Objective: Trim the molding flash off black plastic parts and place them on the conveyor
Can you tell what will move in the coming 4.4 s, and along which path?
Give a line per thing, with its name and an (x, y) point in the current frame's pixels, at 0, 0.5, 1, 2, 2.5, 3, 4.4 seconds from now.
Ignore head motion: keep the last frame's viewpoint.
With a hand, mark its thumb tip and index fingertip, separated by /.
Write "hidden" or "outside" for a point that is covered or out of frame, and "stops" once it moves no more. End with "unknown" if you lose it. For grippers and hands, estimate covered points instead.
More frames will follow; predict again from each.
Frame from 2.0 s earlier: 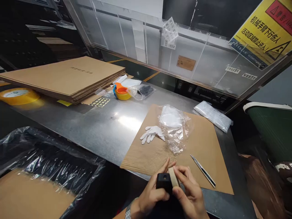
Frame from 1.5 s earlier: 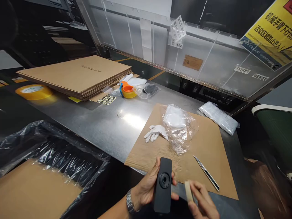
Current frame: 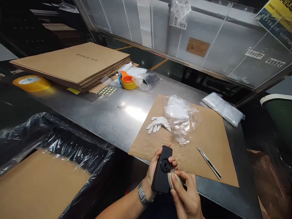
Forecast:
black plastic housing: (163, 169) (164, 161) (167, 169) (158, 157) (156, 155) (154, 155) (142, 156)
beige wedge-shaped sanding block: (171, 181) (182, 165) (190, 156) stops
utility knife: (209, 163) (209, 163) (202, 154) (169, 179) hidden hidden (159, 184)
left hand: (163, 147)/(170, 145) (164, 148)/(166, 147) (169, 159)/(169, 156) (150, 142)/(165, 147) (147, 141)/(156, 137) (145, 142)/(153, 136) (126, 156)/(133, 140)
right hand: (174, 193)/(170, 177) (184, 173)/(183, 162) (203, 157)/(204, 153) (174, 186)/(168, 183) unknown

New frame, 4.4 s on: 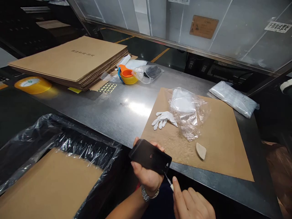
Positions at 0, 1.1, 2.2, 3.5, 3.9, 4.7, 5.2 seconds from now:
black plastic housing: (151, 157) (153, 159) (163, 156) (166, 159) (166, 159) (168, 159) (169, 159)
utility knife: (171, 184) (172, 184) (192, 178) (183, 184) (184, 184) (188, 181) (186, 183)
left hand: (132, 158)/(139, 139) (137, 161)/(140, 141) (154, 141)/(170, 144) (156, 145)/(162, 136) (156, 144)/(162, 135) (162, 142)/(169, 138) (164, 141)/(170, 137)
right hand: (180, 189)/(174, 178) (181, 193)/(176, 180) (193, 184)/(189, 190) (190, 192)/(185, 178) (190, 192)/(185, 176) (193, 187)/(188, 179) (191, 185)/(192, 192)

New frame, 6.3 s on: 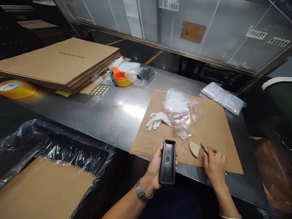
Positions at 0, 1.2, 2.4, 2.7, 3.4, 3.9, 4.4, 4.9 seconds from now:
black plastic housing: (168, 162) (177, 180) (174, 177) (173, 171) (173, 165) (171, 156) (173, 146) (176, 147)
utility knife: (205, 150) (216, 159) stops
small clear plastic bag: hidden hidden (195, 171) (189, 167) (188, 164) (190, 157) (189, 159) (193, 149)
left hand: (165, 145)/(177, 154) (174, 157)/(188, 174) (173, 154)/(187, 173) (173, 152)/(185, 170) (170, 146)/(181, 160) (169, 140)/(174, 146) (176, 144)/(179, 140) unknown
right hand: (205, 154)/(205, 150) (188, 151)/(184, 152) (190, 145)/(187, 156) (183, 150)/(180, 144) (180, 140)/(178, 148) (186, 137)/(184, 138) (182, 145)/(180, 146) (186, 132)/(186, 140)

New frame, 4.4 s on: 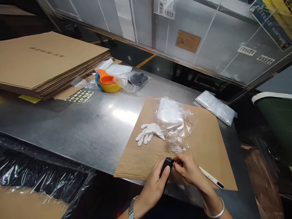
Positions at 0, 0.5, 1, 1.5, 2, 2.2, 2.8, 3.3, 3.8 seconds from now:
small clear plastic bag: (183, 182) (188, 169) (177, 141) (177, 140) (179, 139) (180, 138) (183, 141) (180, 146) (166, 154)
right hand: (176, 164)/(174, 166) (181, 148)/(181, 157) (177, 132)/(177, 131) (178, 127)/(177, 127) (180, 129)/(179, 131) (182, 125)/(180, 125) (185, 127)/(186, 124) (185, 141)/(182, 137) unknown

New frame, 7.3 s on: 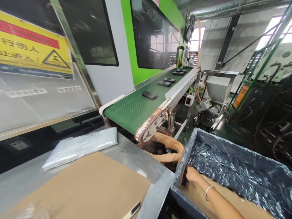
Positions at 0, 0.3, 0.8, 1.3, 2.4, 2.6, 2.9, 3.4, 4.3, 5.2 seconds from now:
black plastic housing: (149, 96) (149, 96) (146, 96) outside hidden hidden hidden outside outside hidden
right hand: (184, 169)/(185, 166) (180, 121)/(176, 119) (137, 96)/(139, 92) outside unknown

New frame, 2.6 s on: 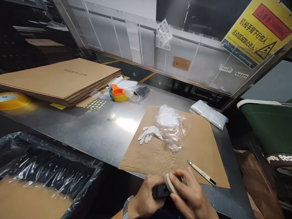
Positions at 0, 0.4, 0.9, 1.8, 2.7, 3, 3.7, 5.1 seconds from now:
black plastic housing: (161, 191) (162, 180) (162, 179) (160, 178) (160, 182) (165, 192) (165, 197) (164, 199)
beige wedge-shaped sanding block: (170, 184) (173, 177) (181, 180) (161, 189) (181, 160) (183, 158) stops
left hand: (171, 198)/(168, 199) (164, 193)/(171, 168) (157, 157)/(173, 169) (160, 159)/(170, 166) (166, 178)/(167, 172) (170, 192)/(171, 189) (172, 198)/(174, 192) (169, 201)/(172, 196)
right hand: (172, 196)/(165, 176) (174, 188)/(171, 167) (180, 191)/(180, 173) (163, 203)/(158, 185) (180, 164)/(179, 156) (175, 186)/(171, 179) (175, 189)/(172, 186) (173, 191)/(170, 188)

